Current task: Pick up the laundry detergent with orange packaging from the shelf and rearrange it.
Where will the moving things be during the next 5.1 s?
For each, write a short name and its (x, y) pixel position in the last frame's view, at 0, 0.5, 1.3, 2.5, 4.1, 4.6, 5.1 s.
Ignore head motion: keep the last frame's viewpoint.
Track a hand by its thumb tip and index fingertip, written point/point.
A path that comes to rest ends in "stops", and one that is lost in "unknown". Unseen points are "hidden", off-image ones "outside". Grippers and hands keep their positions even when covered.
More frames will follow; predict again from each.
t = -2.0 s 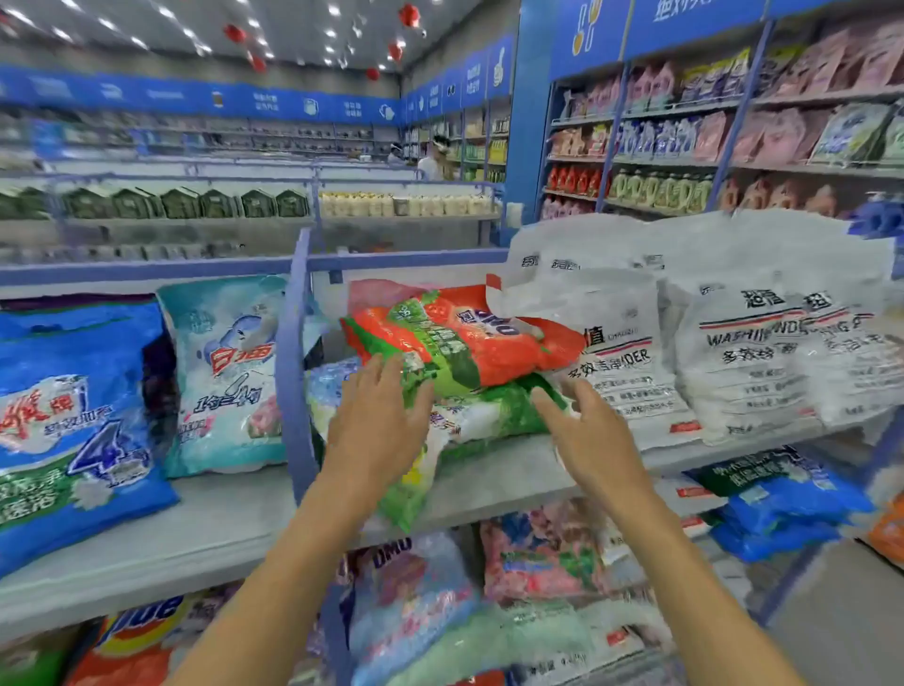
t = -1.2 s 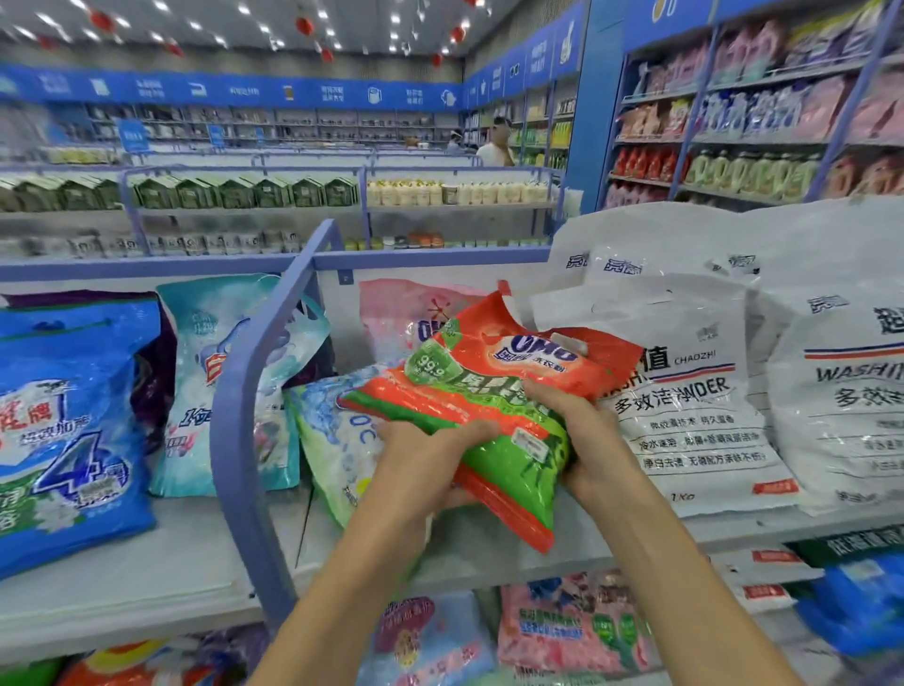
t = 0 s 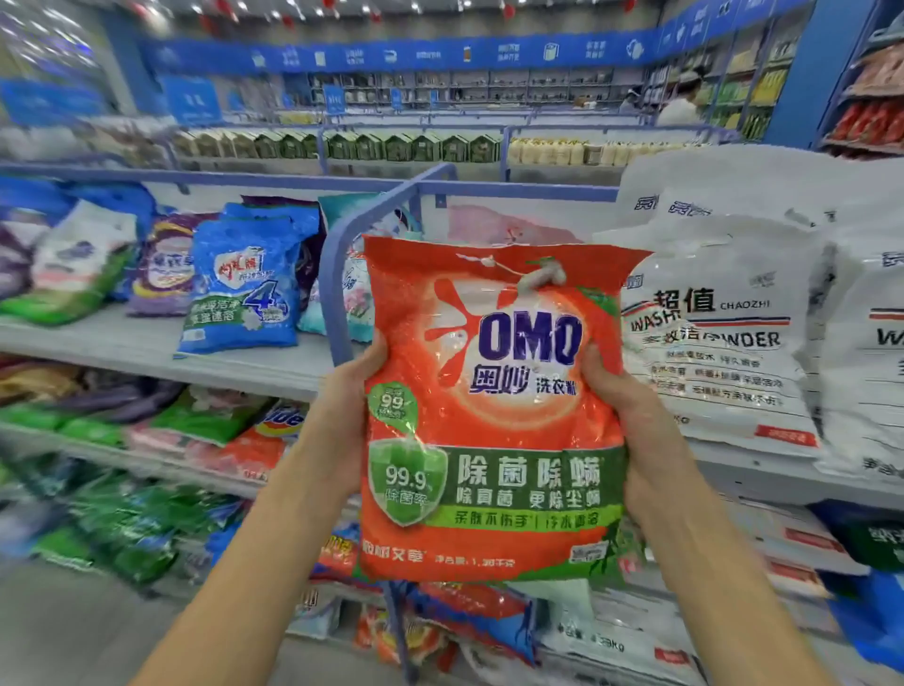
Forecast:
orange OMO detergent bag: (494, 413) (326, 455) outside outside outside outside outside
left hand: (395, 329)/(442, 350) (150, 405)/(224, 412) outside outside outside unknown
right hand: (576, 351)/(554, 346) (377, 348)/(348, 362) outside outside outside unknown

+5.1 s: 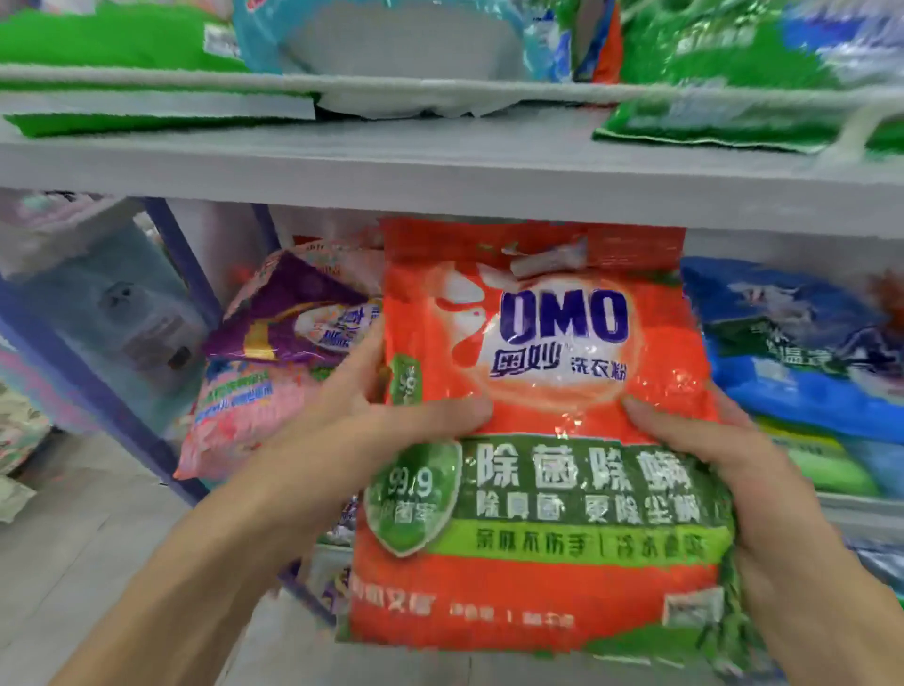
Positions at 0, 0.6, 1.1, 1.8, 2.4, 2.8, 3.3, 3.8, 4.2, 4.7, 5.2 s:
orange OMO detergent bag: (544, 438) (554, 325) (577, 321) (634, 322) stops
stacked purple and pink detergent bags: (290, 339) (290, 339) (290, 339) (322, 349) (317, 342) (313, 351) (262, 461) (536, 560) outside outside outside
left hand: (508, 438)/(485, 331) (512, 287)/(511, 290) (512, 335)/(511, 307) (276, 335)/(214, 386) (251, 313)/(248, 391) (254, 374)/(270, 373) (170, 520)/(197, 455) (418, 644)/(432, 533) outside outside/(853, 341) (845, 272)/(814, 291)
right hand: (624, 439)/(604, 370) (586, 279)/(611, 289) (598, 294)/(613, 273) (364, 349)/(380, 297) (345, 317)/(372, 325) (339, 317)/(342, 315) (305, 441)/(315, 391) (672, 573)/(635, 480) outside outside outside

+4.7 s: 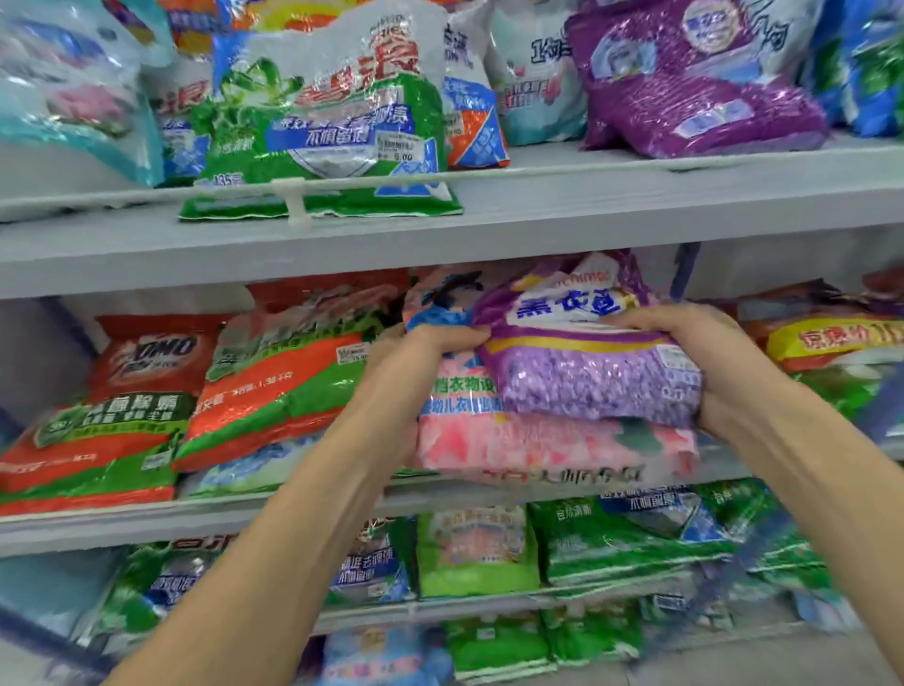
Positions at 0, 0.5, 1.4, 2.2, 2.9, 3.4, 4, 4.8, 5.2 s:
orange OMO detergent bag: (290, 368) (290, 368) (290, 368) (290, 368) (337, 358) (287, 425) (200, 403) (213, 419) (214, 415)
stacked purple and pink detergent bags: (562, 365) (553, 350) (522, 337) (532, 330) (145, 303) stops
left hand: (492, 345)/(478, 340) (484, 287)/(467, 305) (461, 376)/(477, 311) (453, 361)/(462, 308) (225, 361)/(217, 396) (105, 443)/(140, 457) (21, 380)/(41, 405) outside outside
right hand: (596, 331)/(600, 327) (607, 269)/(624, 270) (559, 391)/(574, 284) (590, 370)/(637, 317) (306, 329)/(372, 343) (205, 383)/(218, 362) (77, 387)/(143, 350) (150, 364)/(171, 371) (175, 372)/(164, 376)

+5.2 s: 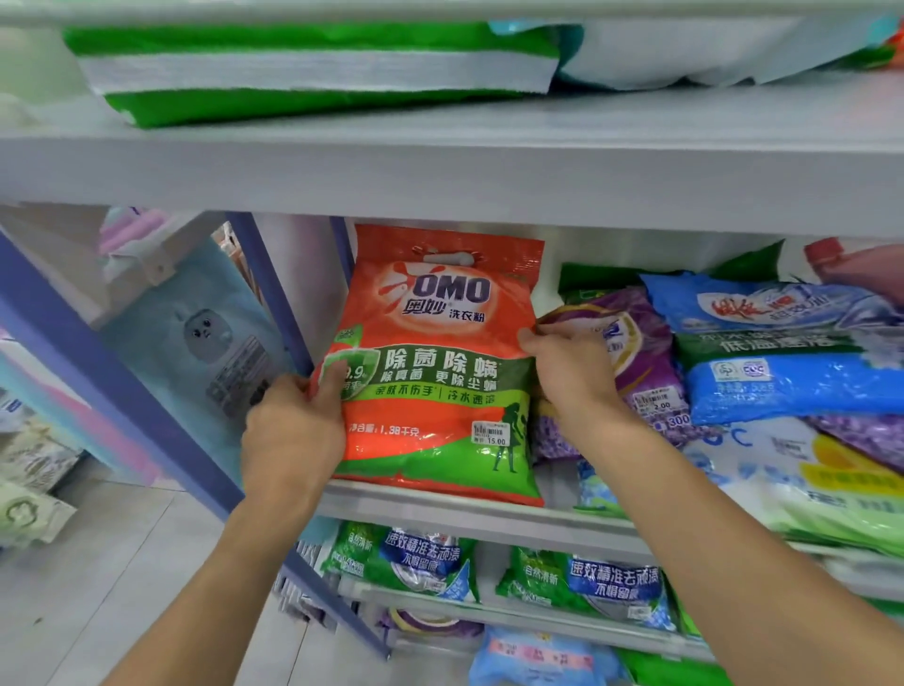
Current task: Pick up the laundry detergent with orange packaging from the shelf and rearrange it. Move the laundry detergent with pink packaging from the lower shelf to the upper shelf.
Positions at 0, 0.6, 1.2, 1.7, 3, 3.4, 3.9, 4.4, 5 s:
orange OMO detergent bag: (435, 368) (426, 360) (414, 359) (414, 359) hidden hidden hidden hidden hidden
left hand: (338, 355)/(320, 399) (422, 457)/(390, 388) outside unknown
right hand: (514, 333)/(505, 337) (489, 475)/(509, 418) outside unknown

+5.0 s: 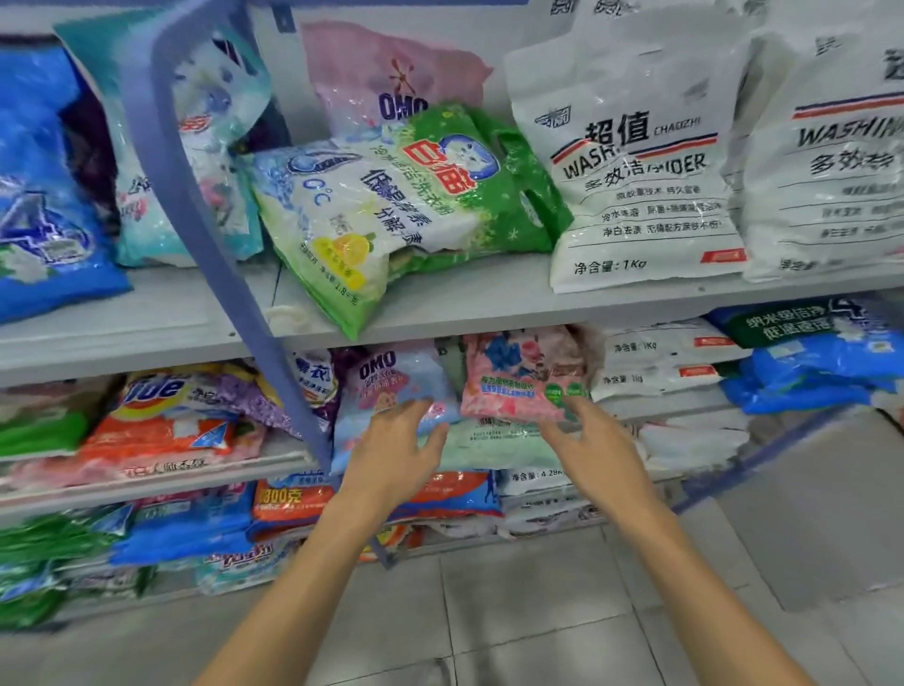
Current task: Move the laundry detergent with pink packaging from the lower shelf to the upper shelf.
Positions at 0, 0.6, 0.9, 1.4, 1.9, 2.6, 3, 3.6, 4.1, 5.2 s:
pink and blue OMO detergent bag: (393, 396) (389, 397) (387, 399) (420, 440) (492, 421) (508, 344) (479, 302) (483, 236) (477, 241) outside
left hand: (442, 423)/(431, 400) (388, 404)/(337, 408) (392, 411)/(348, 422) (396, 417)/(395, 459) (457, 410)/(455, 408) (462, 285)/(447, 298) (387, 230)/(406, 239) (380, 133)/(409, 213) (372, 156)/(400, 214) outside
right hand: (536, 413)/(561, 391) (422, 381)/(440, 368) (379, 390)/(417, 398) (428, 438)/(427, 405) (543, 366)/(528, 365) (558, 303)/(550, 272) (540, 216)/(524, 215) (518, 152)/(520, 143) (514, 181)/(506, 173) outside

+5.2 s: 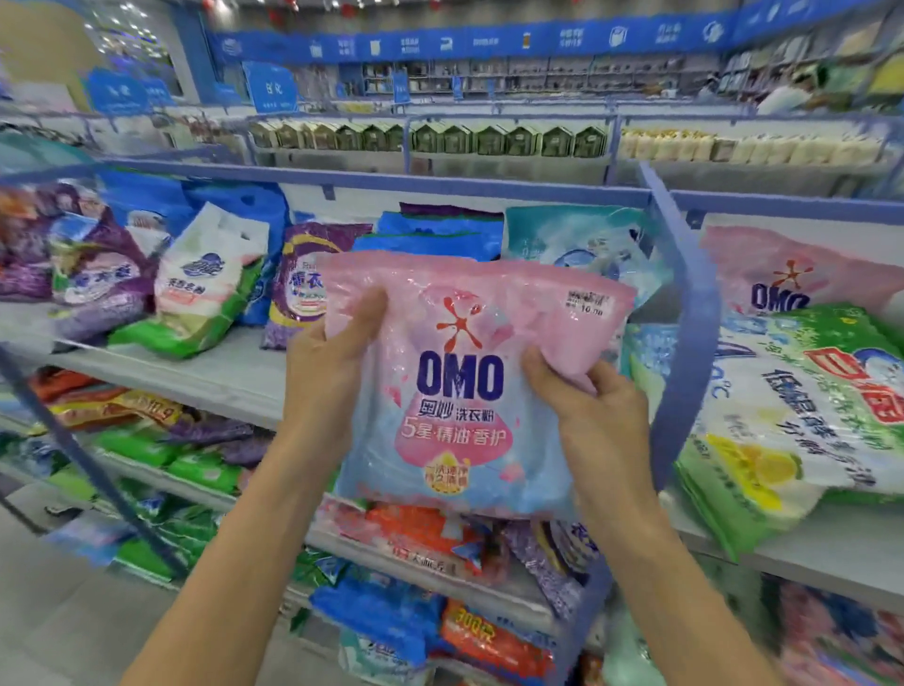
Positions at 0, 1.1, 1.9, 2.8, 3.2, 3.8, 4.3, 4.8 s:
pink and blue OMO detergent bag: (463, 385) (487, 354) (473, 351) stops
green and white White Cat detergent bag: (777, 410) (777, 410) (795, 411) (857, 534) outside (882, 672) outside outside
left hand: (387, 295)/(396, 303) (455, 380)/(428, 339) (850, 362)/(740, 326) (897, 393)/(811, 403) outside (804, 664)/(733, 590) outside/(216, 666) outside/(22, 657)
right hand: (526, 352)/(524, 362) (535, 438)/(561, 392) outside outside outside outside (340, 684)/(358, 593) (153, 629)/(166, 607)

